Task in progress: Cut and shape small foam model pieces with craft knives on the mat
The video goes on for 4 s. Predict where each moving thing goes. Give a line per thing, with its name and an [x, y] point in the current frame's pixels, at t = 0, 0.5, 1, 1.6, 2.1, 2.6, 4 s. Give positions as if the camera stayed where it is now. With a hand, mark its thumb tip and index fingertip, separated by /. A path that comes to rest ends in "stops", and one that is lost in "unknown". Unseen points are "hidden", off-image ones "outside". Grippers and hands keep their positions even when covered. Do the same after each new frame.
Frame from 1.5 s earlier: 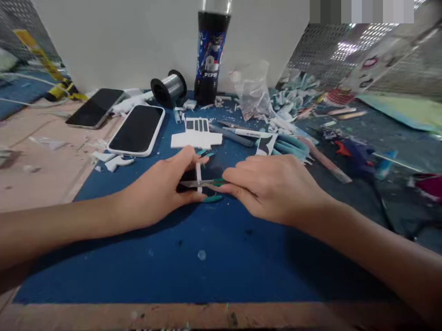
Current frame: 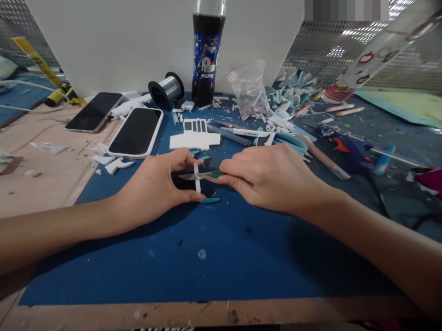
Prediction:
green-handled craft knife: [211, 175] [213, 173] [216, 170] [216, 168] [217, 167] [215, 165] [219, 160]
left hand: [206, 194]/[192, 174] [208, 194]/[194, 177] [208, 193]/[194, 176] [208, 194]/[194, 177] [209, 193]/[194, 175] [208, 194]/[194, 177] [207, 193]/[202, 166]
right hand: [218, 175]/[233, 178] [221, 171]/[235, 177] [222, 170]/[237, 176] [222, 167]/[235, 175] [223, 167]/[236, 174] [218, 165]/[231, 171] [209, 162]/[226, 176]

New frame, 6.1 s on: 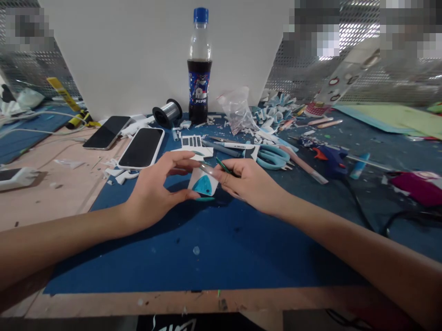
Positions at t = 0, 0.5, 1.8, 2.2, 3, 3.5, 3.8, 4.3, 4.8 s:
small white foam piece with blue triangle: [204, 182] [197, 175] [192, 177] [192, 176] [193, 180] [193, 182] [192, 183] [194, 187] [195, 188]
green-handled craft knife: [222, 166] [224, 155] [211, 182] [212, 181] [211, 185] [211, 187] [213, 188] stops
left hand: [201, 191]/[193, 155] [197, 184]/[199, 167] [200, 195]/[193, 167] [200, 195]/[193, 170] [200, 197]/[193, 177] [199, 198]/[197, 181] [196, 193]/[197, 175] [195, 195]/[200, 179] [194, 192]/[200, 183]
right hand: [203, 170]/[227, 187] [225, 155]/[220, 176] [212, 183]/[218, 188] [212, 182]/[218, 190] [212, 184]/[218, 192] [210, 184]/[221, 194] [213, 185]/[224, 195] [210, 189]/[220, 197] [211, 190]/[220, 196]

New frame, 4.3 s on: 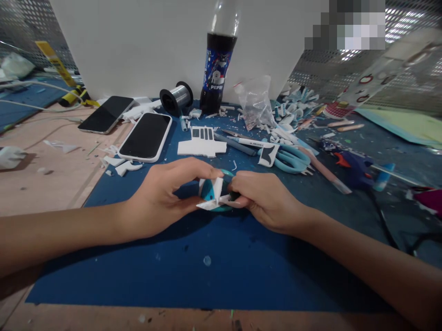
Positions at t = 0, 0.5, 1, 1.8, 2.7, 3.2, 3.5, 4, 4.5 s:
small white foam piece with blue triangle: [211, 190] [213, 191] [212, 194] [214, 200] [216, 189] [215, 183] [211, 185] [214, 192] [216, 193]
green-handled craft knife: [230, 197] [230, 196] [229, 200] [230, 203] [236, 193] [242, 186] [238, 189] [234, 194] [236, 194]
left hand: [211, 200]/[220, 183] [209, 196]/[220, 187] [207, 197]/[219, 188] [205, 195]/[221, 200] [206, 189]/[222, 179] [214, 201]/[225, 171] [214, 196]/[226, 171] [211, 198]/[229, 176] [211, 197]/[227, 176]
right hand: [234, 196]/[238, 203] [234, 197]/[236, 201] [238, 202]/[236, 204] [229, 197]/[243, 211] [236, 188]/[238, 200] [240, 181]/[245, 193] [238, 184]/[243, 196] [235, 185]/[235, 199] [236, 184]/[237, 199]

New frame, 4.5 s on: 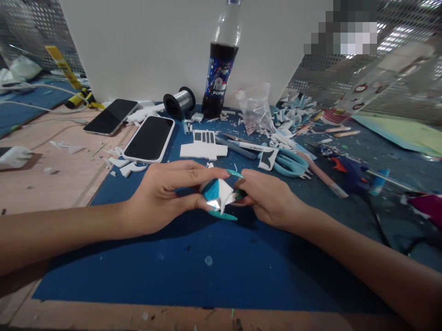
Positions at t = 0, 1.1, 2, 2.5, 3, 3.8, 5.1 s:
small white foam piece with blue triangle: [218, 194] [218, 200] [219, 202] [219, 190] [217, 187] [213, 177] [210, 177]
green-handled craft knife: [237, 196] [233, 199] [234, 199] [235, 193] [233, 191] [234, 186] [243, 168]
left hand: [214, 198]/[229, 178] [210, 195]/[231, 187] [205, 196]/[234, 188] [219, 215]/[230, 152] [214, 206]/[224, 167] [208, 193]/[219, 154] [217, 195]/[218, 160]
right hand: [237, 186]/[238, 201] [238, 193]/[234, 202] [238, 200]/[231, 201] [241, 196]/[235, 195] [235, 193]/[232, 197] [240, 187]/[239, 191] [228, 183]/[235, 180]

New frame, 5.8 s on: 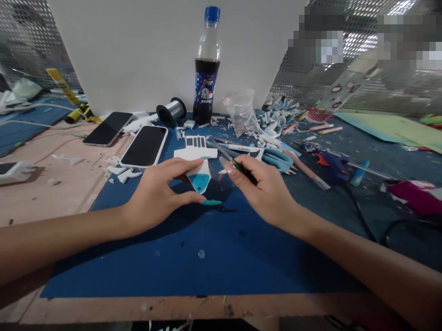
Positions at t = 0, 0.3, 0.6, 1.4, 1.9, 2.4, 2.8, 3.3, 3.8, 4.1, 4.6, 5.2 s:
small white foam piece with blue triangle: [199, 177] [201, 178] [200, 183] [196, 178] [196, 179] [197, 181] [198, 183] [199, 184] [201, 187] [198, 184] [199, 188] [200, 188]
green-handled craft knife: [235, 164] [228, 177] [223, 186] [228, 163] [218, 185] [217, 188] [217, 190] [217, 190] [215, 189] [216, 190] [214, 193] [214, 192]
left hand: [205, 193]/[204, 163] [205, 190]/[209, 158] [202, 192]/[212, 160] [204, 194]/[203, 164] [202, 191]/[208, 166] [201, 192]/[208, 168] [202, 193]/[209, 171] [203, 194]/[210, 175] [201, 195]/[214, 172] [202, 193]/[212, 171] [202, 196]/[212, 176] [203, 196]/[213, 176]
right hand: [224, 166]/[229, 179] [220, 179]/[208, 173] [215, 189]/[199, 172] [231, 173]/[228, 177] [227, 188]/[224, 192] [222, 190]/[222, 192] [220, 191]/[221, 195] [221, 191]/[220, 194] [223, 191]/[222, 197] [221, 191]/[221, 197] stops

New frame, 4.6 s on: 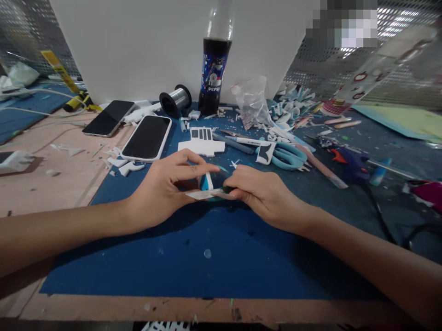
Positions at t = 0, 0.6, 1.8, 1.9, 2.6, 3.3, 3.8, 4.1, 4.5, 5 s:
green-handled craft knife: [223, 190] [223, 190] [228, 186] [226, 187] [223, 186] [236, 170] [229, 184] [230, 184] [226, 184] [225, 186]
left hand: [209, 193]/[221, 172] [211, 194]/[222, 172] [204, 188]/[221, 166] [205, 189]/[221, 167] [207, 190]/[222, 173] [209, 186]/[217, 172] [209, 187]/[220, 163] [208, 185]/[219, 163] [207, 186]/[221, 167] [205, 188]/[221, 172]
right hand: [230, 191]/[227, 196] [231, 190]/[229, 195] [235, 186]/[231, 192] [235, 188]/[230, 192] [231, 188]/[228, 193] [242, 167]/[234, 183] [238, 182]/[233, 190] [238, 181]/[235, 191] [232, 181]/[234, 191] [232, 183]/[232, 191]

